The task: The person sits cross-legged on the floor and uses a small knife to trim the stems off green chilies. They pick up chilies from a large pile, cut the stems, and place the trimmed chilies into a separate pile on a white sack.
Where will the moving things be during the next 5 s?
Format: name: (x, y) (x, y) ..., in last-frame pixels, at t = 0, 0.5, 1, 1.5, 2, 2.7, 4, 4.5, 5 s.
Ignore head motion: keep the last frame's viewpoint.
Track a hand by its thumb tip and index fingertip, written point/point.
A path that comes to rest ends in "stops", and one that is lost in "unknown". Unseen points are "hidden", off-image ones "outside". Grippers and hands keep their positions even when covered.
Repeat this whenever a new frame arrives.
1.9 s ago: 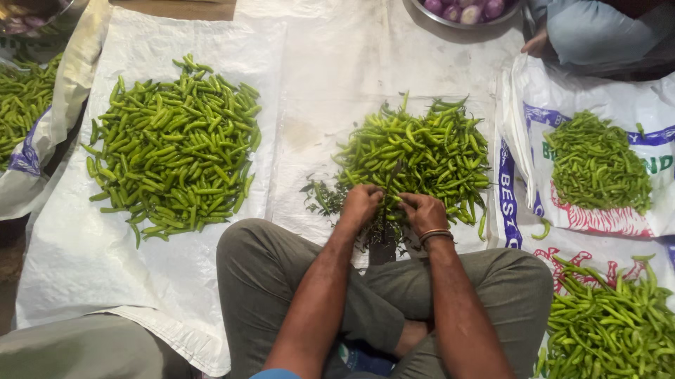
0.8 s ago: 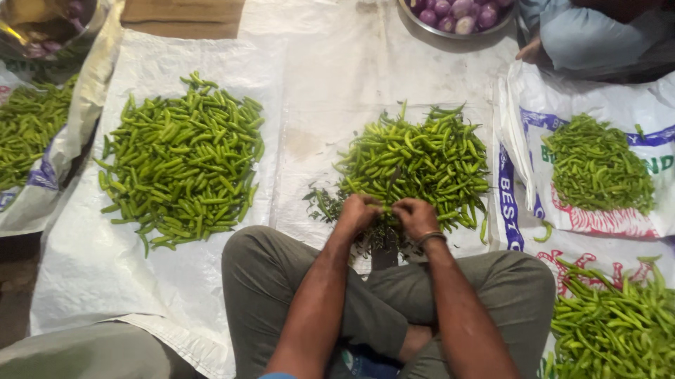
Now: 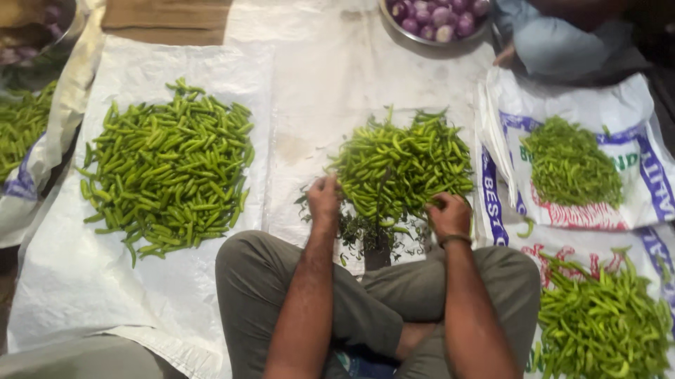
green chili: hidden (413, 203) (385, 202) (384, 203) hidden hidden hidden hidden hidden
left hand: (333, 170)/(336, 178) (375, 196)/(375, 195) (384, 209)/(384, 199) (379, 204)/(378, 203) (316, 168)/(318, 169) (372, 192)/(370, 192) (383, 211)/(383, 203) (380, 200)/(376, 200) (377, 191)/(376, 198)
right hand: (431, 203)/(433, 196) (398, 203)/(402, 203) (398, 204)/(397, 200) (390, 206)/(392, 202) (403, 209)/(403, 201) (408, 199)/(403, 198) (397, 213)/(395, 203) (391, 204)/(387, 199) (388, 204)/(388, 202)

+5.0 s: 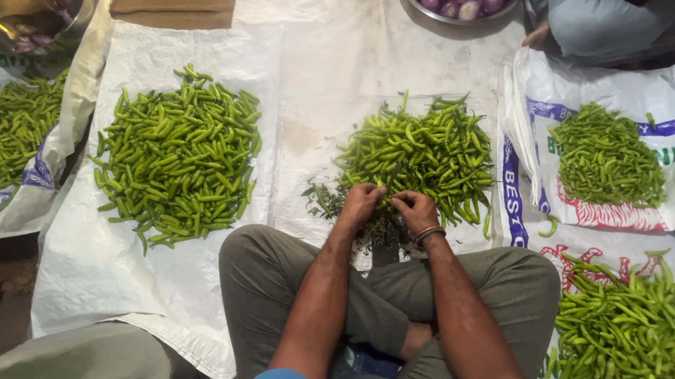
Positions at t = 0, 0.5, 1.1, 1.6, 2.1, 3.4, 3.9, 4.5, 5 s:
left hand: (382, 187)/(381, 193) (293, 160)/(300, 163) (347, 174)/(346, 179) (346, 173)/(347, 176) (370, 186)/(370, 185) (352, 170)/(350, 174) (352, 178)/(353, 185) (386, 197)/(388, 190) (382, 196)/(383, 194)
right hand: (393, 199)/(394, 197) (504, 180)/(489, 178) (405, 203)/(403, 200) (399, 205)/(396, 203) (416, 197)/(415, 194) (425, 193)/(427, 191) (425, 194)/(423, 189) (403, 198)/(398, 194) (408, 200)/(407, 200)

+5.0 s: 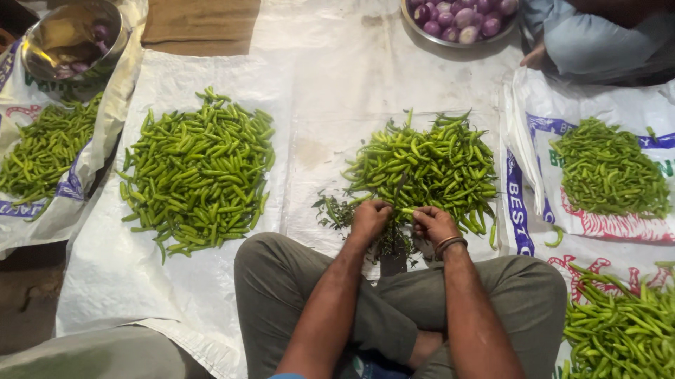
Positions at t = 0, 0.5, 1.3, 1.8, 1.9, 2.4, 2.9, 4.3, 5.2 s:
green chili: (407, 212) (398, 213) (395, 218) hidden hidden hidden hidden hidden hidden
left hand: (389, 208)/(390, 207) (396, 228)/(390, 220) (392, 217)/(393, 216) (378, 204)/(378, 203) (379, 204)/(379, 203) (394, 214)/(396, 212) (391, 218)/(388, 214) (381, 197)/(389, 191) (386, 196)/(389, 193)
right hand: (415, 213)/(414, 213) (410, 214)/(410, 219) (401, 217)/(401, 211) (422, 239)/(410, 232) (421, 241)/(409, 233) (407, 221)/(406, 209) (400, 211)/(401, 208) (413, 211)/(404, 211) (437, 200)/(437, 195)

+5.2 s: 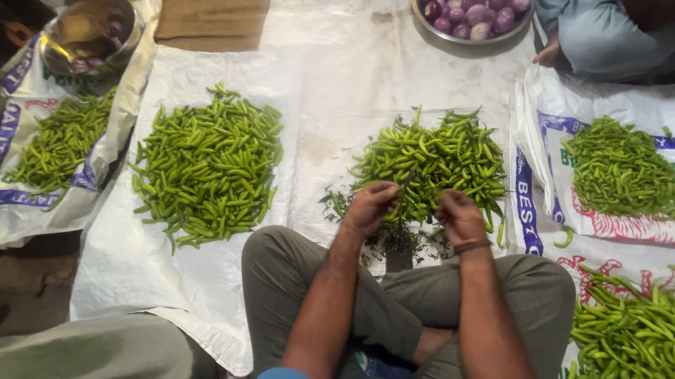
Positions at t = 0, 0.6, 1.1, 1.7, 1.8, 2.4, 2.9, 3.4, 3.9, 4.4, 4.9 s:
green chili: hidden hidden hidden (434, 207) (438, 207) (420, 211) (405, 215) hidden hidden hidden hidden
green chili: hidden hidden hidden hidden hidden hidden hidden hidden hidden (405, 188) (406, 205)
left hand: (394, 190)/(397, 187) (374, 199)/(373, 198) (371, 207)/(374, 204) (390, 198)/(391, 193) (382, 191)/(381, 189) (397, 222)/(386, 221) (404, 217)/(404, 211) (301, 163)/(296, 162) (369, 185)/(367, 184) (389, 191)/(391, 182) (404, 209)/(407, 202)
right hand: (446, 195)/(446, 190) (445, 196)/(440, 194) (432, 211)/(429, 210) (417, 204)/(418, 202) (422, 202)/(423, 202) (424, 216)/(424, 215) (418, 218)/(417, 216) (521, 176)/(509, 175) (433, 201)/(431, 198) (430, 204)/(420, 198) (420, 207)/(418, 202)

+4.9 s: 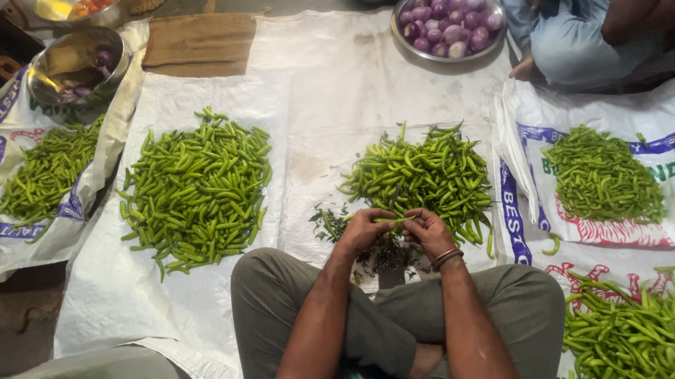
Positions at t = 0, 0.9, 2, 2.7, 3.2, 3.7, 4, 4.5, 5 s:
green chili: hidden hidden (416, 215) (391, 216) hidden hidden hidden hidden hidden
left hand: (393, 224)/(395, 217) (397, 197)/(389, 196) (386, 214)/(382, 216) (387, 219)/(387, 215) (354, 183)/(351, 179) (360, 212)/(358, 214) (349, 196)/(348, 197) (380, 210)/(381, 213) (379, 231)/(368, 228)
right hand: (408, 221)/(406, 217) (427, 215)/(424, 213) (405, 215)/(404, 215) (398, 217)/(397, 216) (463, 198)/(454, 193) (388, 237)/(396, 217) (429, 207)/(417, 210) (414, 212)/(409, 212) (417, 215)/(417, 217)

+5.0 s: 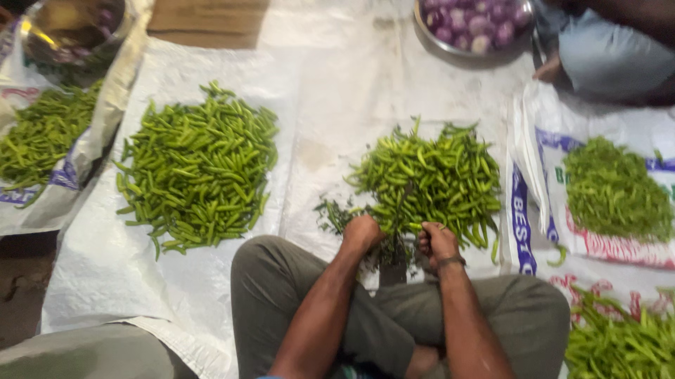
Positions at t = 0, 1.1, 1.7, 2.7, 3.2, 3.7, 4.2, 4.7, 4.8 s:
green chili: hidden hidden hidden (426, 221) (417, 223) (398, 219) hidden hidden hidden
left hand: (386, 234)/(374, 230) (305, 176)/(314, 173) (391, 187)/(389, 173) (389, 224)/(383, 223) (390, 221)/(387, 222) (399, 227)/(400, 215) (381, 207)/(380, 207) (392, 215)/(392, 213) (380, 209)/(379, 206)
right hand: (425, 221)/(424, 223) (527, 210)/(508, 207) (414, 227)/(413, 219) (414, 218)/(415, 224) (414, 222)/(416, 226) (410, 222)/(409, 218) (439, 213)/(439, 210) (410, 219)/(418, 215) (410, 214)/(417, 209)

